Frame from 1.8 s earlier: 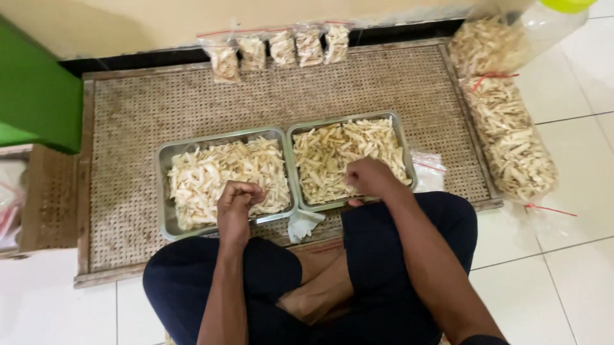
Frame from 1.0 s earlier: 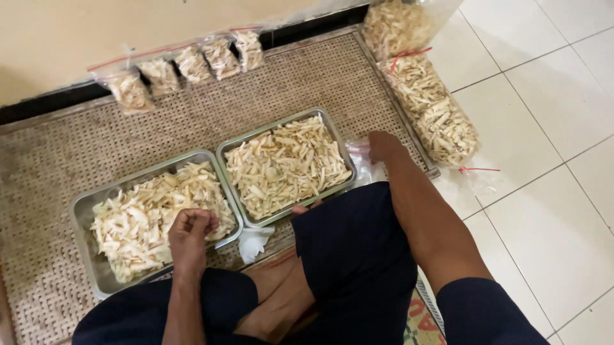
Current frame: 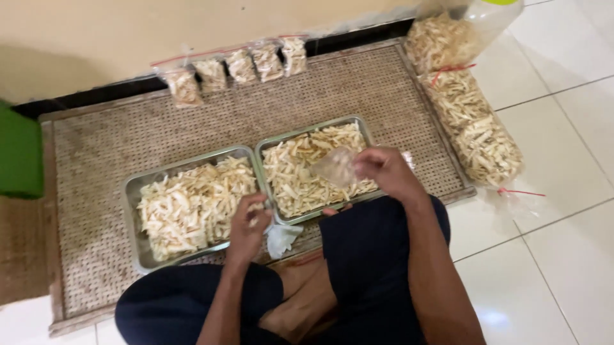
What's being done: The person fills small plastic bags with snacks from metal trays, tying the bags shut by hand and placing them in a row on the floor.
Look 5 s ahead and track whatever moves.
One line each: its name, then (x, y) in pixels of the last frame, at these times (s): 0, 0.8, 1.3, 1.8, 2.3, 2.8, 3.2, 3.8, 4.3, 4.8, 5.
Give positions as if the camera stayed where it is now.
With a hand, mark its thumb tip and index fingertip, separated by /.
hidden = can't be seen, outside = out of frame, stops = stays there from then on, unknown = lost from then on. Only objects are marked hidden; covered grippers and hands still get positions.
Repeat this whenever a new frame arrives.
small clear zip bag: (336, 167) (282, 208) (280, 210) (279, 195) (260, 181) (243, 182) (239, 182) (247, 186) (247, 189) (243, 189) (235, 189)
pinch of pale snack sticks: hidden hidden hidden hidden hidden hidden hidden (283, 162) (257, 190) hidden hidden
left hand: (271, 212)/(266, 198) (275, 207)/(267, 194) (270, 204)/(273, 206) (300, 221)/(270, 163) (281, 191)/(258, 163) (274, 186)/(241, 157) (271, 183)/(240, 170) (277, 188)/(246, 168) (272, 186)/(249, 171) (283, 193)/(246, 169) (276, 190)/(237, 167)
right hand: (357, 170)/(353, 162) (291, 200)/(294, 204) (288, 203)/(291, 206) (285, 182)/(286, 183) (272, 171)/(275, 171) (292, 193)/(292, 174) (297, 188)/(292, 182) (279, 164)/(282, 163) (256, 190)/(260, 191) (263, 169)/(256, 160) (303, 180)/(301, 172)

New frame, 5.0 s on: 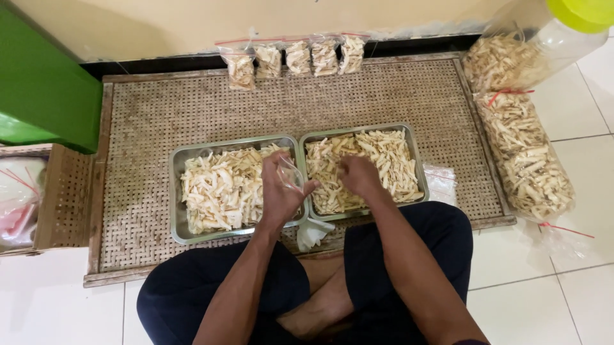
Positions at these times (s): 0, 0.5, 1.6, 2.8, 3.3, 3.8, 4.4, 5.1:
small clear zip bag: (290, 176) (286, 175) (294, 181) (299, 186) (289, 179) (286, 179) (299, 180) (299, 181)
pinch of pale snack sticks: hidden hidden hidden hidden hidden hidden (321, 176) (302, 181)
left hand: (322, 184)/(288, 156) (318, 183)/(280, 149) (314, 181)/(292, 165) (325, 195)/(297, 158) (319, 187)/(287, 161) (316, 187)/(281, 159) (323, 188)/(294, 162) (319, 187)/(297, 166)
right hand: (341, 180)/(341, 172) (333, 190)/(335, 188) (304, 176)/(303, 169) (299, 175)/(304, 177) (338, 194)/(349, 190) (346, 190)/(347, 190) (321, 184)/(323, 179) (309, 180)/(308, 186)

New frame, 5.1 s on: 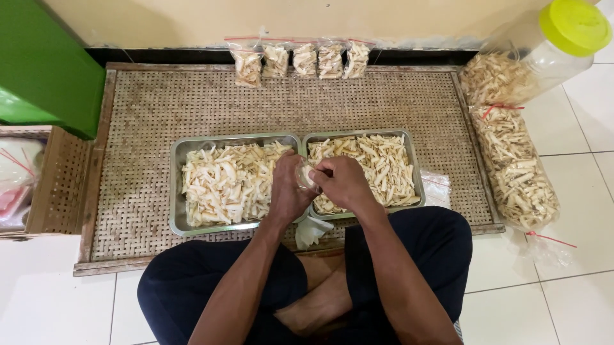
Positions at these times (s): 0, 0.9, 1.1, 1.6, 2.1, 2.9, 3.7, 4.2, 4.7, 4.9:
small clear zip bag: (305, 175) (306, 172) (314, 160) (311, 160) (310, 159) (320, 173) (321, 174) (308, 166) (310, 172) (313, 176)
left hand: (324, 183)/(303, 161) (332, 196)/(304, 151) (292, 157)/(278, 144) (293, 167)/(289, 166) (288, 166)/(283, 167) (317, 186)/(324, 164) (316, 185)/(309, 186) (298, 175)/(299, 162) (300, 170)/(301, 172) (304, 171)/(306, 171)
right hand: (316, 175)/(314, 181) (322, 171)/(320, 172) (327, 159)/(320, 159) (335, 150)/(328, 146) (346, 145)/(342, 150) (326, 172)/(326, 170) (339, 161)/(337, 162) (321, 193)/(325, 184) (333, 179)/(335, 177) (347, 159)/(350, 154)

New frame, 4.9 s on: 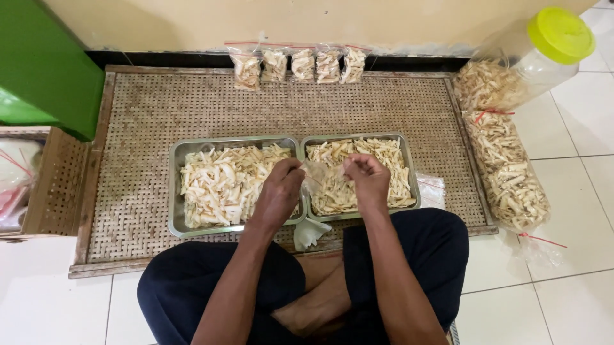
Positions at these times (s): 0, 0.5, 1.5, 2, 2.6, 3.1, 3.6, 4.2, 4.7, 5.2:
right hand: (346, 161)/(349, 156) (312, 165)/(312, 163) (343, 191)/(342, 192) (326, 171)/(327, 169) (331, 164)/(332, 162) (327, 197)/(331, 190) (341, 186)/(343, 183) (344, 173)/(345, 167) (325, 169)/(320, 168) (328, 160)/(326, 158)

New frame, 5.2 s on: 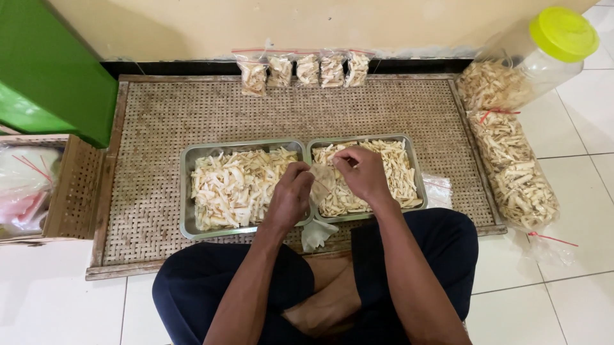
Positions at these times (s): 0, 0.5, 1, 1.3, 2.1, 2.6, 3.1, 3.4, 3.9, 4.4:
right hand: (335, 162)/(333, 160) (332, 201)/(337, 194) (348, 179)/(347, 167) (332, 167)/(336, 157) (331, 203)/(332, 196) (351, 185)/(347, 181) (335, 176)/(330, 176) (331, 172)/(325, 172) (341, 187)/(346, 185) (343, 204)/(346, 204)

